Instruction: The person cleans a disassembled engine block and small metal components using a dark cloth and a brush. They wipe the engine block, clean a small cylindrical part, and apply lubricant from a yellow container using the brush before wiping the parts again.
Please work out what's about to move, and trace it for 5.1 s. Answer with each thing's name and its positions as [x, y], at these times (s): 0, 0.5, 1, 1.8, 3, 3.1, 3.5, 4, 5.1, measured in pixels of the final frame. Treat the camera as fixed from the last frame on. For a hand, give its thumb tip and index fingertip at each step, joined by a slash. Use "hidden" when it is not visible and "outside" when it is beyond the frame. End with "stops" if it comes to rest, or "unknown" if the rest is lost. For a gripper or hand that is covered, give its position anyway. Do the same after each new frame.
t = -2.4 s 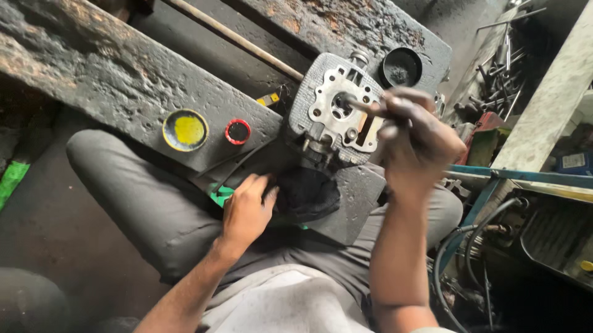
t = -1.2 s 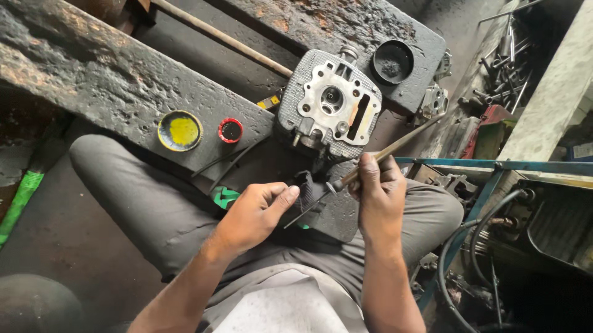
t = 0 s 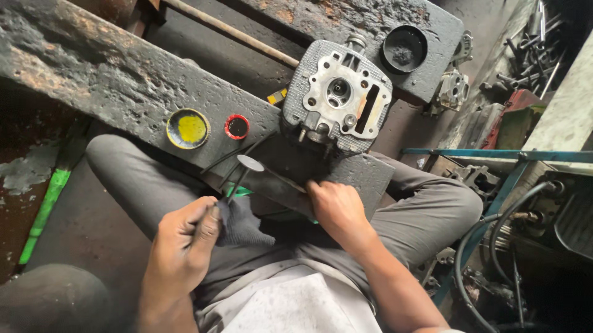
wooden valve lapping stick: [293, 184] [293, 159] stops
metal engine valve: [242, 178] [234, 157] [270, 183] [287, 216] [316, 206] [315, 201] [312, 199] [316, 215] [318, 220]
dark cloth: [239, 224] [278, 197] [307, 196] [308, 230] [316, 234] [314, 237] [332, 234] [329, 247] [326, 257]
left hand: [218, 212]/[220, 222] [247, 174]/[254, 189] [240, 181]/[252, 172] [269, 213]/[266, 205] [323, 202]/[299, 187] [317, 197]/[309, 182] [305, 190]/[313, 186] [331, 209]/[308, 200] [329, 218]/[321, 201]
right hand: [315, 195]/[316, 191] [299, 225]/[282, 198] [345, 201]/[330, 201] [322, 230]/[312, 219] [326, 198]/[318, 183] [331, 187]/[315, 177] [351, 181]/[344, 193] [327, 189]/[317, 183] [326, 213]/[294, 205]

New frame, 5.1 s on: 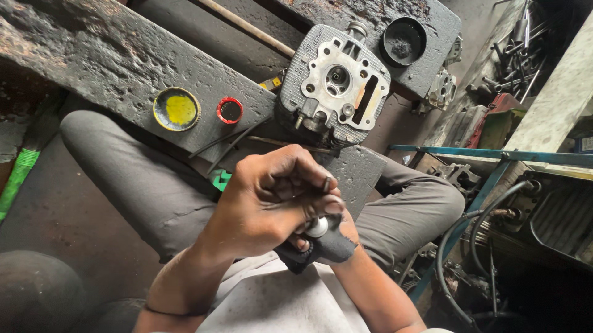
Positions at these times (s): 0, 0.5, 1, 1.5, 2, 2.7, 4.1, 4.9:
metal engine valve: [322, 207] [299, 179] [296, 181] [301, 193] [304, 189] [309, 195] [254, 153] [254, 153]
dark cloth: [322, 247] [313, 222] [313, 220] [311, 233] [311, 228] [319, 237] [390, 177] [348, 95]
left hand: [332, 205]/[326, 188] [288, 175]/[307, 164] [303, 182]/[293, 176] [308, 174]/[302, 164] [297, 186]/[306, 180] [295, 187]/[315, 172] [353, 181]/[364, 159] [315, 140]/[303, 126]
right hand: [325, 202]/[292, 193] [324, 219]/[330, 186] [318, 186]/[318, 176] [315, 184]/[298, 174] [315, 198]/[315, 175] [313, 219]/[290, 186] [410, 176]/[397, 157] [341, 88]/[352, 96]

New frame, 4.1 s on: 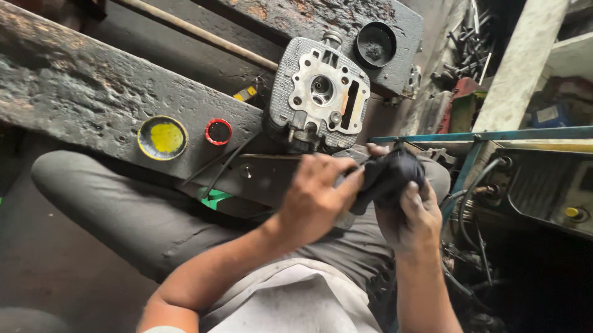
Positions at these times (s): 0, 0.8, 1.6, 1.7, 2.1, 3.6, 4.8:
dark cloth: [389, 180] [333, 101] [324, 96] [334, 107] [323, 100] [359, 201] [358, 200]
left hand: [354, 188]/[364, 167] [308, 150]/[294, 138] [294, 142]/[287, 138] [298, 145]/[290, 145] [300, 144]/[291, 141] [348, 217]/[358, 184] [332, 202]/[346, 178]
right hand: [407, 177]/[391, 159] [326, 96]/[336, 102] [344, 101]/[350, 95] [323, 99]/[334, 98] [351, 98]/[364, 97] [380, 194]/[379, 183] [386, 223]/[383, 201]

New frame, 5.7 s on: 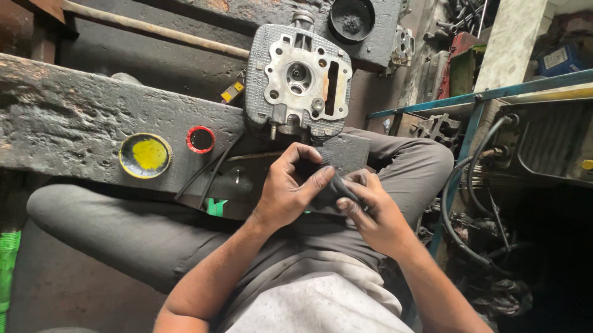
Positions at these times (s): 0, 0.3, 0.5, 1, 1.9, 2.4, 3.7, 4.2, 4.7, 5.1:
dark cloth: [334, 182] [327, 176] [328, 170] [353, 176] [348, 26] [358, 75] [369, 110] [325, 181] stops
left hand: [330, 173]/[321, 159] [315, 174]/[323, 152] [305, 163]/[311, 140] [328, 167]/[325, 154] [328, 177]/[320, 157] [335, 189]/[326, 170] [336, 205]/[327, 191] [109, 203]/[66, 199] [63, 217]/[20, 245] [64, 212]/[26, 240]
right hand: [336, 202]/[332, 185] [339, 192]/[339, 181] [362, 182]/[369, 183] [383, 178]/[364, 173] [316, 88]/[325, 81] [342, 73]/[341, 66] [344, 90]/[343, 105] [383, 150]/[393, 141] [405, 123]/[429, 115] [404, 122]/[425, 116]

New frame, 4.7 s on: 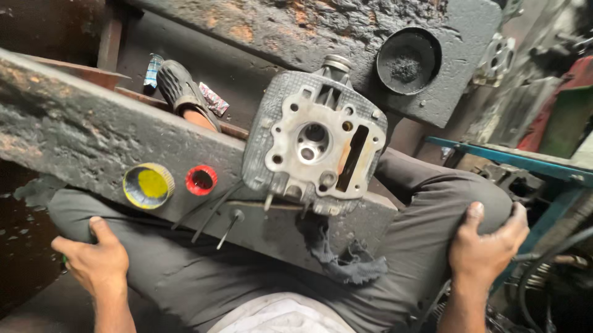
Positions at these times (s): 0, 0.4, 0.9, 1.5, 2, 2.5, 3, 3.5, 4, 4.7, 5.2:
metal engine valve: [229, 229] [229, 229] [229, 229] [229, 229] [229, 229] [229, 229] [229, 229] [237, 259] [280, 306] outside [225, 292]
dark cloth: [341, 257] [341, 257] [341, 257] [341, 257] [332, 272] [372, 306] [381, 110] [348, 289] [288, 330] outside [279, 304]
left hand: [98, 221]/[62, 239] [99, 217]/[67, 237] [97, 219]/[71, 245] [75, 231]/[83, 226] [315, 279]/[319, 274] outside outside [239, 282]/[237, 252] [271, 310]/[277, 298] outside [215, 316]/[213, 301]
right hand: [476, 209]/[515, 207] [474, 205]/[510, 206] [485, 211]/[506, 215] [451, 212]/[454, 218] [341, 293]/[342, 266] [358, 317]/[358, 281] [339, 188]/[351, 179] [369, 280]/[357, 263] [306, 325]/[309, 294] outside/[302, 292] [287, 292]/[290, 285]

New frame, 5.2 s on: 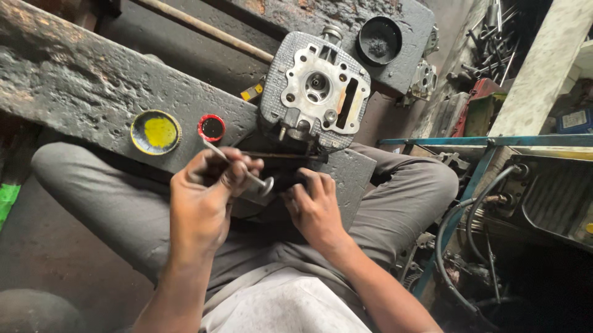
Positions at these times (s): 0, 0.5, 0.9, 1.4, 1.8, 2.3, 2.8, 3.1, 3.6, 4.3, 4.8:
metal engine valve: [241, 169] [235, 179] [231, 176] [231, 175] [235, 175] [242, 164] [292, 175] [294, 183] [291, 186] [291, 192] [292, 194]
left hand: [242, 165]/[238, 157] [244, 179]/[235, 177] [239, 175]/[230, 173] [240, 174]/[230, 173] [245, 174]/[235, 172] [246, 167]/[239, 155] [298, 179]/[290, 168] [305, 187]/[293, 181] [292, 191]/[296, 180] [297, 199]/[297, 194] [289, 198]/[296, 191]
right hand: [286, 198]/[289, 187] [380, 76]/[378, 62] [374, 67]/[378, 63] [387, 71]/[383, 61] [377, 69]/[380, 64] [398, 104]/[379, 81] [345, 209]/[339, 176] [325, 208]/[330, 195] [319, 206]/[320, 191] [319, 218]/[331, 202] [317, 216]/[328, 206]

